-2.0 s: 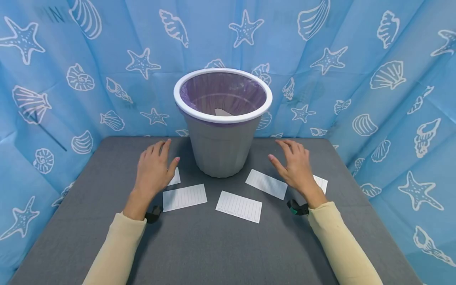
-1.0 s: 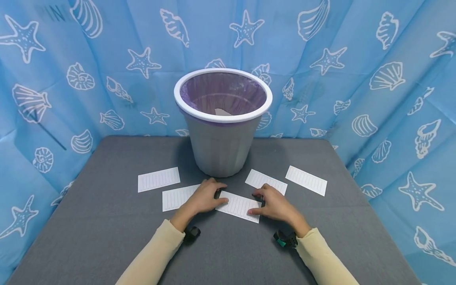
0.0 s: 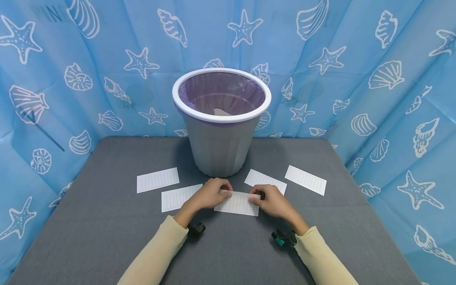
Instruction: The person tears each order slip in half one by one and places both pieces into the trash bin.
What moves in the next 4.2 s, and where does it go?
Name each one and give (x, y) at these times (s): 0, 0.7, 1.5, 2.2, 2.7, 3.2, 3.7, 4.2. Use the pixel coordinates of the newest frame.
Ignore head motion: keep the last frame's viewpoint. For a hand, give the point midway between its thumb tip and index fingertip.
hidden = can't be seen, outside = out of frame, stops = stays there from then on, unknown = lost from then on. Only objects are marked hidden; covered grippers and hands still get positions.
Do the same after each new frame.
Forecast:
white paper order slip: (237, 203) (230, 171) (227, 147) (226, 149) (226, 152) (226, 153) (222, 154) (214, 151)
left hand: (236, 194) (226, 162) (224, 139) (229, 139) (228, 140) (228, 138) (224, 136) (218, 134)
right hand: (253, 199) (248, 166) (244, 141) (235, 139) (234, 140) (235, 140) (238, 138) (246, 136)

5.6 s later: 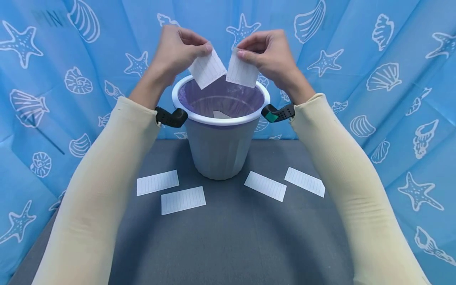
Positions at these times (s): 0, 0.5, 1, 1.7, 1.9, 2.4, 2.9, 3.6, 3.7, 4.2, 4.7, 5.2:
white paper order slip: (211, 69) (215, 70) (218, 75) hidden hidden hidden hidden hidden hidden hidden hidden hidden
left hand: (214, 47) (217, 50) (217, 58) (214, 66) (210, 71) (204, 90) (202, 114) (196, 153) (194, 157) (186, 176) (183, 184) (183, 192)
right hand: (241, 52) (238, 55) (235, 60) (236, 67) (240, 73) (239, 95) (235, 118) (225, 158) (224, 162) (210, 180) (203, 187) (203, 191)

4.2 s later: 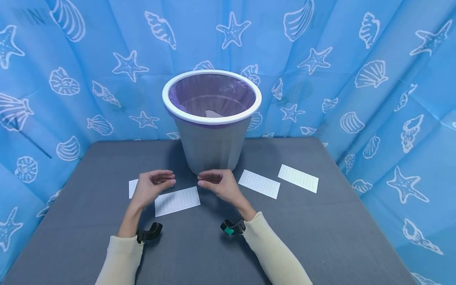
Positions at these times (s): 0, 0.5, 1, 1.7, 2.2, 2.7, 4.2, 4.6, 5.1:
white paper order slip: (177, 201) (177, 201) (177, 201) (178, 200) (179, 201) (183, 202) (190, 195) (195, 188) (204, 180)
left hand: (179, 176) (176, 185) (177, 193) (176, 198) (179, 200) (182, 200) (191, 188) (196, 181) (204, 172)
right hand: (204, 180) (197, 187) (197, 191) (194, 197) (194, 196) (196, 196) (201, 188) (205, 181) (215, 172)

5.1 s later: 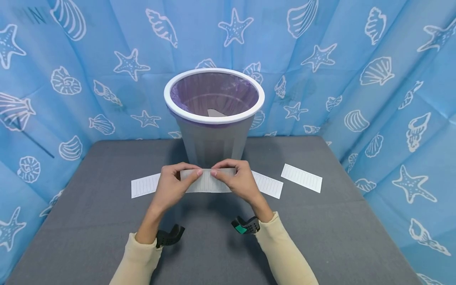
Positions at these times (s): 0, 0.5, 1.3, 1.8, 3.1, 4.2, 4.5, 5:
white paper order slip: (207, 181) (217, 173) (217, 172) (219, 172) (219, 165) (210, 159) (206, 160) (210, 150)
left hand: (206, 172) (215, 165) (216, 164) (217, 165) (222, 153) (211, 144) (210, 145) (218, 133)
right hand: (217, 172) (227, 164) (228, 164) (229, 164) (227, 154) (238, 146) (241, 145) (240, 136)

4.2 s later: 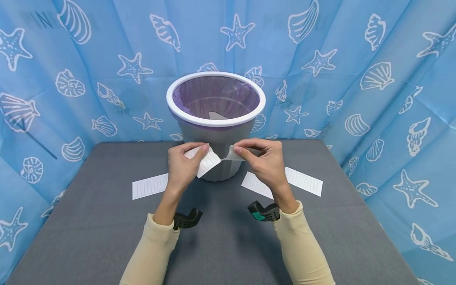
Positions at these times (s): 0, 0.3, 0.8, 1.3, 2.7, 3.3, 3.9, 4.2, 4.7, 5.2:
white paper order slip: (211, 162) (207, 162) (212, 153) (211, 118) (213, 69) hidden hidden hidden hidden hidden
left hand: (213, 146) (211, 148) (220, 136) (221, 98) (216, 50) (213, 60) (213, 71) (214, 83) (213, 109) (211, 144)
right hand: (240, 148) (242, 148) (242, 139) (244, 103) (231, 56) (230, 60) (237, 73) (239, 86) (242, 113) (242, 143)

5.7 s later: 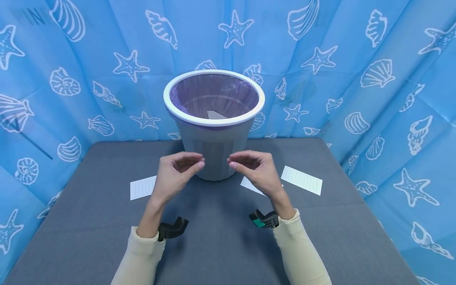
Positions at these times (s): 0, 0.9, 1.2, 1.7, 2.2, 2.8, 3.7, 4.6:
white paper order slip: (144, 188) (144, 188) (144, 188) (144, 188) (151, 185) (149, 187) (158, 188) (186, 177)
left hand: (207, 161) (183, 166) (168, 168) (145, 177) (145, 181) (150, 187) (163, 184) (193, 171)
right hand: (235, 162) (224, 170) (213, 176) (184, 187) (162, 177) (161, 183) (167, 181) (198, 171)

